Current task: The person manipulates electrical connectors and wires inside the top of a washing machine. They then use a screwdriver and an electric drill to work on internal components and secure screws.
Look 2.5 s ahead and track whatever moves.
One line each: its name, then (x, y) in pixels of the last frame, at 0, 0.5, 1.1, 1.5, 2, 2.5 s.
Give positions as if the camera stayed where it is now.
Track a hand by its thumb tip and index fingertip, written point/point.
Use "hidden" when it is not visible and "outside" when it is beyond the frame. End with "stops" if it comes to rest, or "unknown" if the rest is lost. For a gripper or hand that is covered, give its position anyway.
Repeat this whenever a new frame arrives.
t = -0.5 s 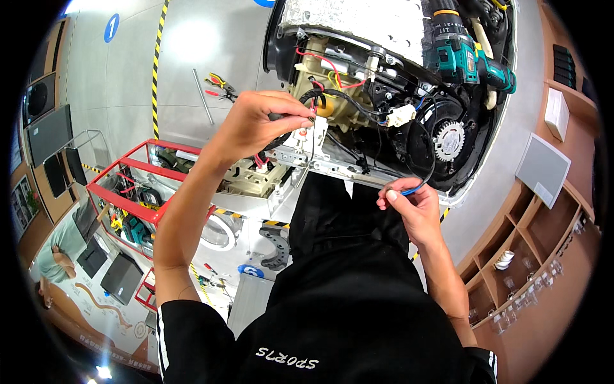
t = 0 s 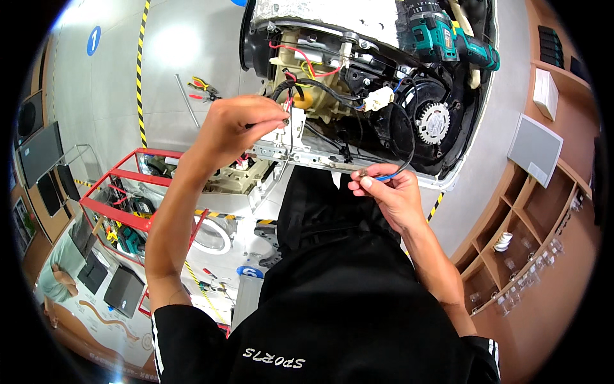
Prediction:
blue wire with black sleeve: (391, 177) (393, 182) (408, 162) (410, 152) (407, 171) (407, 180)
left hand: (278, 126)/(283, 115) (271, 131)/(279, 114) (252, 128)/(255, 106) (249, 138)/(244, 126) (283, 157)/(302, 143) (278, 146)/(285, 143)
right hand: (366, 180)/(362, 171) (368, 185)/(365, 176) (380, 163)/(381, 154) (381, 151)/(382, 144) (382, 169)/(383, 160) (382, 181)/(383, 172)

